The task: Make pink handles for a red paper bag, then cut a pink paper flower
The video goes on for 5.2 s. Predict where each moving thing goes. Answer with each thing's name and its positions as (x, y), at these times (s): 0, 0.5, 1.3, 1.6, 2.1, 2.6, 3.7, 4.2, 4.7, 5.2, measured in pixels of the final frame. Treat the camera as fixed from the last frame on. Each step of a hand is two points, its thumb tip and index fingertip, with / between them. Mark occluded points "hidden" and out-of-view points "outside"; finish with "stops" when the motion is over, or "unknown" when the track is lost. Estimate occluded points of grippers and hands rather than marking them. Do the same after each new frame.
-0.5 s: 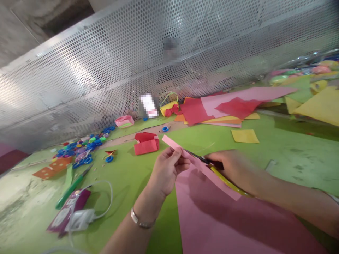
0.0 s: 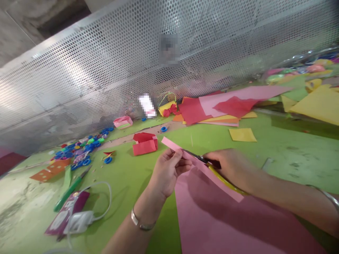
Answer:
pink paper strip: (201, 167) (202, 169) (207, 173) (208, 175) (209, 176) (212, 179) (219, 185) (220, 186) (223, 190) (222, 189)
left hand: (183, 149)/(185, 154) (182, 151)/(185, 154) (186, 154)/(187, 157) (186, 156)/(187, 157) (182, 149)/(181, 153) (183, 152)/(185, 156) (187, 156)/(188, 158) (192, 155)/(190, 159) (195, 157)/(193, 161) (196, 158)/(193, 161)

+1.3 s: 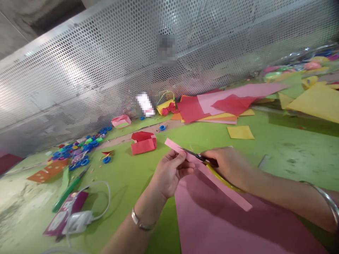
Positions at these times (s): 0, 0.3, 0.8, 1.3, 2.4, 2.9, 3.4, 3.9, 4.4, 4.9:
pink paper strip: (206, 171) (206, 173) (207, 174) (210, 177) (217, 183) (218, 184) (221, 187) (220, 187) (224, 189) (225, 181)
red and yellow scissors: (211, 165) (210, 166) (210, 164) (210, 165) (210, 165) (210, 165) (209, 165) (209, 164) (229, 133) (251, 125)
left hand: (184, 153)/(186, 155) (184, 154)/(185, 155) (180, 148)/(179, 152) (181, 151)/(183, 154) (185, 154)/(186, 157) (190, 153)/(188, 158) (193, 155)/(191, 159) stops
right hand: (205, 162)/(213, 171) (207, 165)/(211, 172) (207, 163)/(212, 169) (208, 163)/(212, 170) (207, 163)/(213, 170) (208, 164)/(213, 172) (206, 164)/(213, 172) (205, 163)/(214, 172) (215, 136)/(222, 136) unknown

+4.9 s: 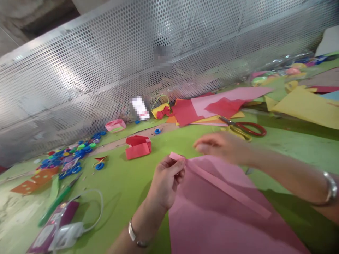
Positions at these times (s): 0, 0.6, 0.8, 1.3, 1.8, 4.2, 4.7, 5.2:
pink paper strip: (218, 183) (206, 169) (197, 157) (194, 150) (180, 155) (196, 180) (201, 180) (200, 183)
blue hot glue gun: hidden hidden hidden hidden hidden hidden (281, 164) (258, 164)
left hand: (189, 159)/(184, 162) (182, 154)/(178, 158) (171, 149)/(166, 153) (157, 141)/(155, 144) (179, 152)/(177, 154) (192, 164)/(195, 164) (190, 166)/(198, 165) (201, 170)/(199, 177)

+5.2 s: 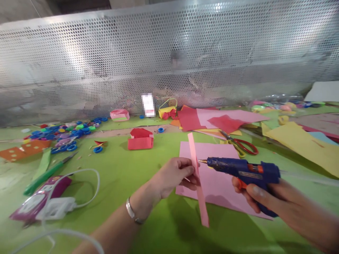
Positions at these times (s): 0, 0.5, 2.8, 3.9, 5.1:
pink paper strip: (198, 180) (200, 180) (196, 164) (196, 166) (198, 153)
blue hot glue gun: (249, 174) (245, 174) hidden (336, 144) hidden
left hand: (200, 169)/(198, 175) (204, 169)/(200, 175) (193, 162)/(194, 161) (187, 167)/(189, 169) (174, 147)/(172, 149)
right hand: (242, 181)/(237, 192) (238, 184)/(239, 198) (256, 155)/(251, 151) (203, 164)/(212, 171) unknown

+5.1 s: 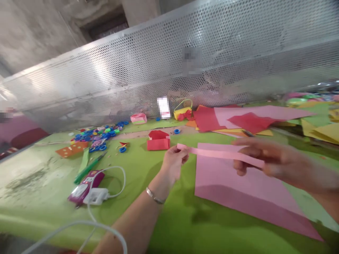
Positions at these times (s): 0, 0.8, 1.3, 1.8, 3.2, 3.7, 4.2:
pink paper strip: (218, 155) (202, 184) (210, 206) (212, 208) (212, 209) (213, 206) (224, 203)
blue hot glue gun: hidden hidden hidden (298, 193) (272, 188) (316, 170) outside
left hand: (192, 147)/(190, 150) (190, 149)/(193, 147) (214, 169)/(211, 166) (215, 175)/(218, 170) (217, 174)/(221, 173) (220, 172)/(207, 167) (208, 151)/(198, 160)

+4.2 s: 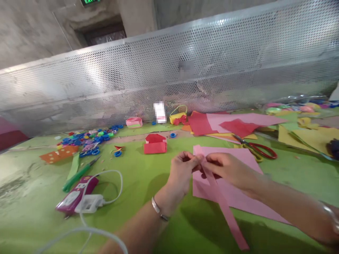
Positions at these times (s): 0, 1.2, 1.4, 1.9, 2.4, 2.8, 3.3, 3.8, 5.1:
pink paper strip: (220, 200) (238, 160) (234, 159) (210, 150) (241, 168) (242, 169) (244, 174) (240, 184) (236, 191)
red paper bag: (155, 144) (164, 141) (161, 139) (181, 163) (184, 166) (184, 166) (186, 167) (188, 167) (193, 168)
left hand: (204, 152)/(195, 161) (170, 153)/(167, 139) (165, 147)/(165, 136) (187, 176)/(184, 154) (189, 178)/(188, 158) (190, 178)/(189, 159) (191, 179)/(192, 160) (194, 180)/(194, 161) (198, 174)/(200, 170)
right hand: (205, 160)/(207, 167) (211, 152)/(220, 158) (211, 151)/(219, 157) (214, 150)/(222, 157) (217, 165)/(230, 164) (216, 165)/(228, 167) (217, 171)/(227, 169) (212, 169)/(219, 172) (210, 171)/(205, 175)

